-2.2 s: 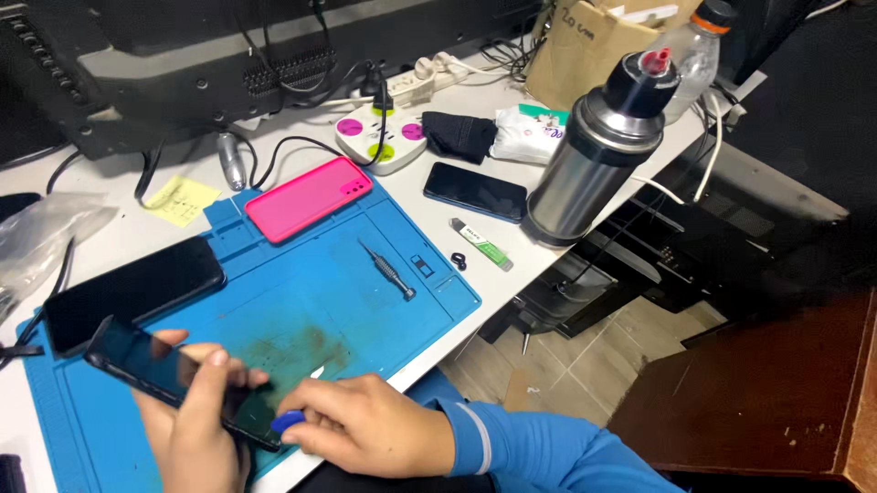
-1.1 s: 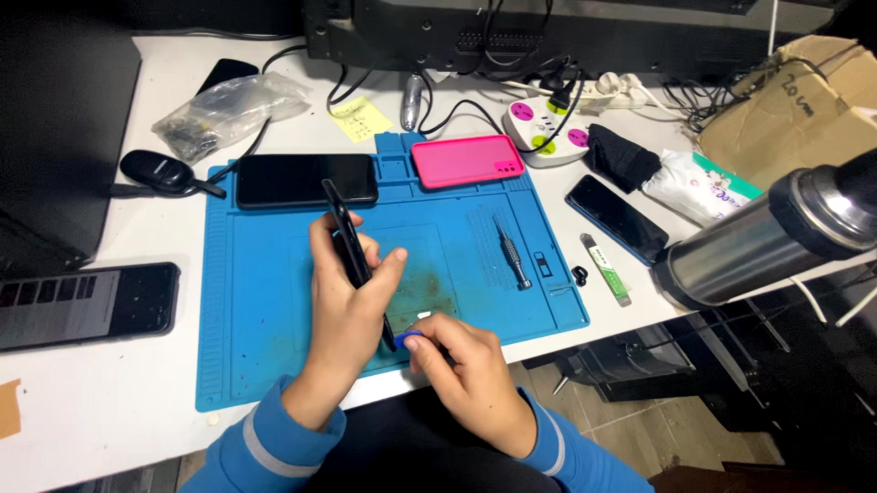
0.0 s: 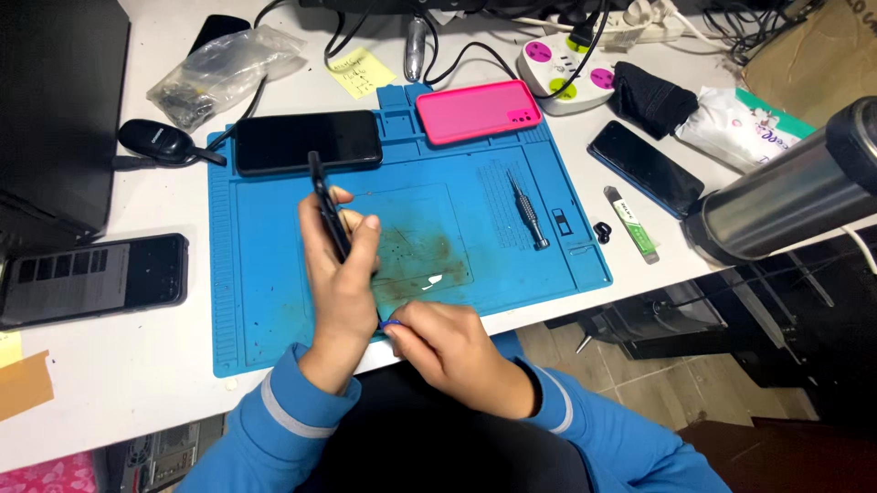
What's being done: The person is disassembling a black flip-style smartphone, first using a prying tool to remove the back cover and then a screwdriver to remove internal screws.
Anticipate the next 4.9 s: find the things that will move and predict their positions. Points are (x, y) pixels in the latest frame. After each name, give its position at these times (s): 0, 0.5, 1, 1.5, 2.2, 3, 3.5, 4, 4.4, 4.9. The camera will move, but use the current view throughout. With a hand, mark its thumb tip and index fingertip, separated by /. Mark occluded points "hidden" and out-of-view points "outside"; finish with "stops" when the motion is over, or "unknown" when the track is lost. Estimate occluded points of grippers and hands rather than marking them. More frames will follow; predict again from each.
black smartphone: (338, 233) (323, 253) (334, 263) (327, 264) (321, 263) (329, 253) (325, 256) (328, 258) (338, 268) (339, 265)
blue prying pick: (392, 325) (377, 321) (381, 324) (377, 325) (374, 321) (362, 326) (359, 332) (365, 331) (372, 329) (382, 326)
left hand: (369, 218)/(350, 203) (290, 212)/(345, 210) (273, 219)/(355, 220) (273, 227)/(344, 224) (265, 228)/(338, 223) (283, 214)/(342, 222) (276, 216)/(343, 228) (274, 216)/(346, 223) (293, 216)/(359, 240) (291, 215)/(372, 224)
right hand: (391, 328)/(401, 339) (383, 331)/(389, 317) (403, 317)/(396, 311) (403, 320)/(395, 313) (399, 323)/(395, 310) (388, 319)/(394, 317) (392, 325)/(394, 314) (393, 327)/(405, 327) (406, 321)/(393, 316) (405, 319)/(412, 298)

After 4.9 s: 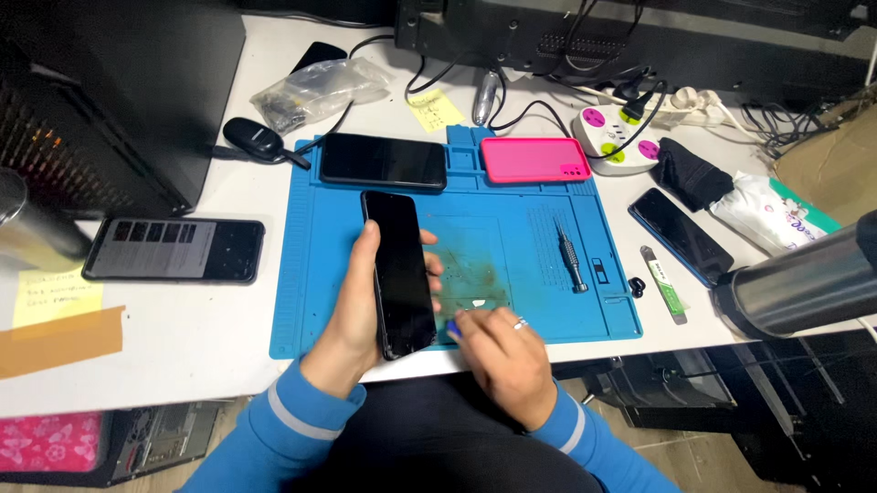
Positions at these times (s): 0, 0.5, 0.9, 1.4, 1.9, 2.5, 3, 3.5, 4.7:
black smartphone: (400, 274) (404, 280) (436, 266) (449, 279) (444, 282) (435, 285) (432, 280) (477, 301) (465, 305)
blue prying pick: (454, 329) (513, 308) (557, 293) stops
left hand: (370, 222)/(433, 242) (378, 240)/(435, 236) (439, 280)/(463, 223) (463, 331)/(461, 224) (464, 333)/(466, 234) (459, 304)/(464, 234) (475, 314)/(439, 232) (510, 353)/(466, 269) (482, 355)/(455, 272)
right hand: (451, 333)/(461, 315) (554, 297)/(553, 283) (433, 356)/(453, 264) (433, 341)/(435, 274) (426, 352)/(445, 273) (430, 361)/(453, 289) (536, 292)/(537, 271) (503, 347)/(506, 255) (487, 353)/(484, 250)

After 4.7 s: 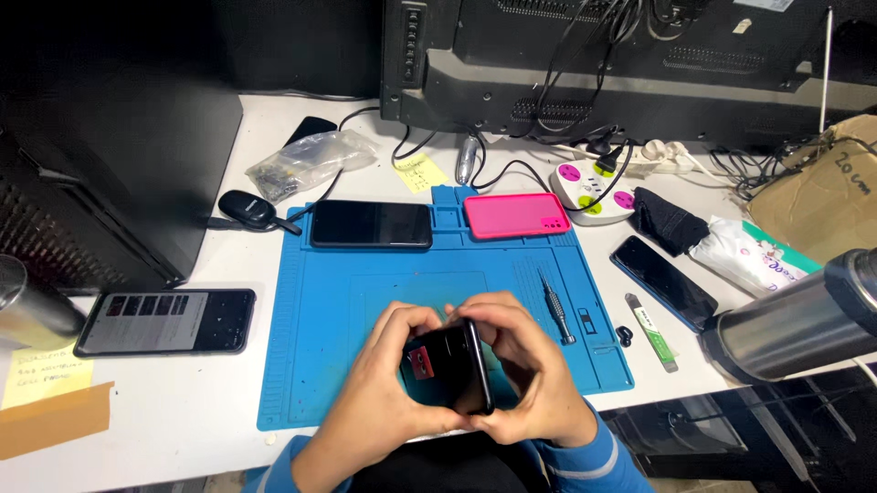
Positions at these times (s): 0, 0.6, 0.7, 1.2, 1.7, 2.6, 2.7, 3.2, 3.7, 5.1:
black smartphone: (449, 368) (452, 359) (452, 362) (454, 360) (424, 332) (437, 315) (435, 315) (433, 322) (444, 329) (512, 316)
left hand: (471, 418)/(441, 333) (468, 412)/(446, 325) (468, 414)/(453, 321) (474, 412)/(457, 326) (436, 365)/(424, 295) (456, 383)/(443, 289) (455, 383)/(449, 294) (448, 390)/(452, 323) (453, 402)/(453, 298) (327, 339)/(308, 286)
right hand: (470, 422)/(464, 315) (475, 404)/(466, 308) (475, 409)/(464, 310) (477, 409)/(467, 303) (435, 418)/(436, 321) (454, 407)/(457, 315) (448, 408)/(455, 315) (445, 411)/(454, 333) (444, 419)/(453, 321) (497, 349)/(487, 310)

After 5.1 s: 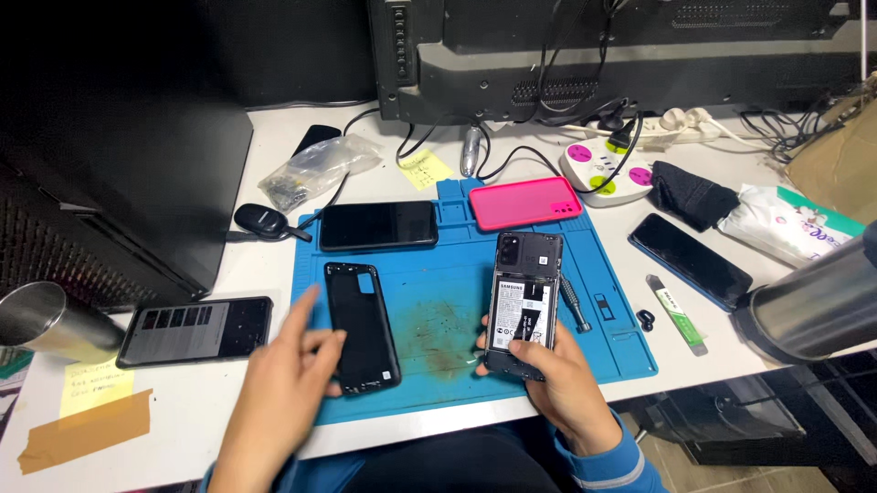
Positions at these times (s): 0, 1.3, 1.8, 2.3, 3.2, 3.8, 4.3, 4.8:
black smartphone: (522, 305) (540, 309) (443, 343) (469, 338) (468, 354) (469, 351) (453, 356) (454, 355)
black phone back cover: (362, 327) (393, 274) (380, 276) stops
metal precision screwdriver: (573, 303) (573, 303) (573, 303) (573, 303) (573, 303) (572, 275) (447, 282) (428, 283)
left hand: (339, 339)/(321, 290) (379, 300)/(387, 304) (458, 359)/(473, 330) (468, 345)/(482, 311) (441, 395)/(434, 322) (424, 391)/(410, 311) (422, 391)/(403, 309) (425, 390)/(398, 307)
right hand: (507, 340)/(497, 301) (523, 343)/(510, 310) (466, 356)/(446, 354) (523, 317)/(508, 301) (627, 292)/(620, 294) (577, 289)/(589, 283) (437, 291)/(434, 284) (421, 289)/(420, 288)

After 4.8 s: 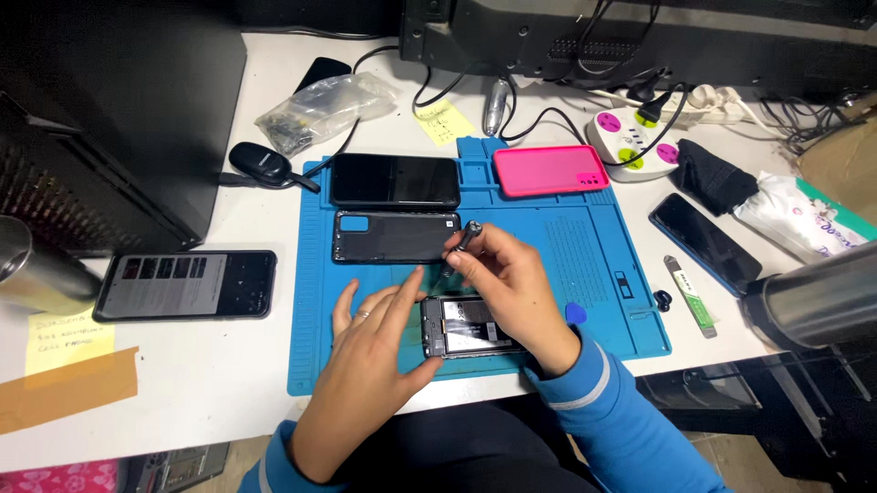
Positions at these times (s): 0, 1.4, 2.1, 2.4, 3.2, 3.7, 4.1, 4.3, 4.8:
metal precision screwdriver: (460, 248) (456, 241) (427, 264) (430, 259) (445, 255) (452, 249) (456, 247) (462, 243) (463, 240)
left hand: (441, 359)/(421, 272) (440, 359)/(422, 272) (443, 358)/(401, 256) stops
right hand: (451, 254)/(448, 253) (449, 259)/(444, 254) (434, 263)/(406, 253) (438, 263)/(436, 261) (436, 264)/(449, 249) (445, 253)/(454, 256) (448, 253)/(434, 231) (441, 257)/(450, 246) (445, 256)/(442, 243)

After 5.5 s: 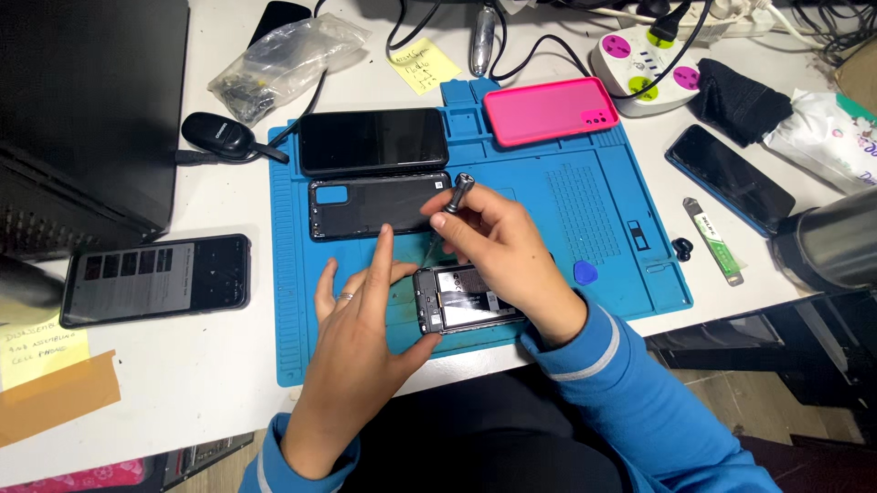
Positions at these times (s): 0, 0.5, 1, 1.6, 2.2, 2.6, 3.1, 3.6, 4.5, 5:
metal precision screwdriver: (447, 216) (448, 216) (447, 214) (447, 214) (452, 216) (446, 227) (451, 226) (474, 211) (454, 218) (445, 231)
left hand: (441, 337)/(386, 231) (440, 337)/(387, 231) (441, 336)/(389, 231) (441, 337)/(389, 232) (441, 336)/(389, 230) (396, 295)/(395, 281) (374, 292)/(379, 290) (370, 287)/(370, 273) (434, 343)/(431, 327) (441, 336)/(417, 316)
right hand: (434, 217)/(424, 214) (437, 215)/(425, 214) (435, 215)/(426, 214) (436, 213)/(427, 213) (442, 210)/(435, 212) (436, 228)/(424, 226) (442, 230)/(430, 221) (461, 215)/(458, 202) (444, 225)/(436, 218) (439, 237)/(413, 227)

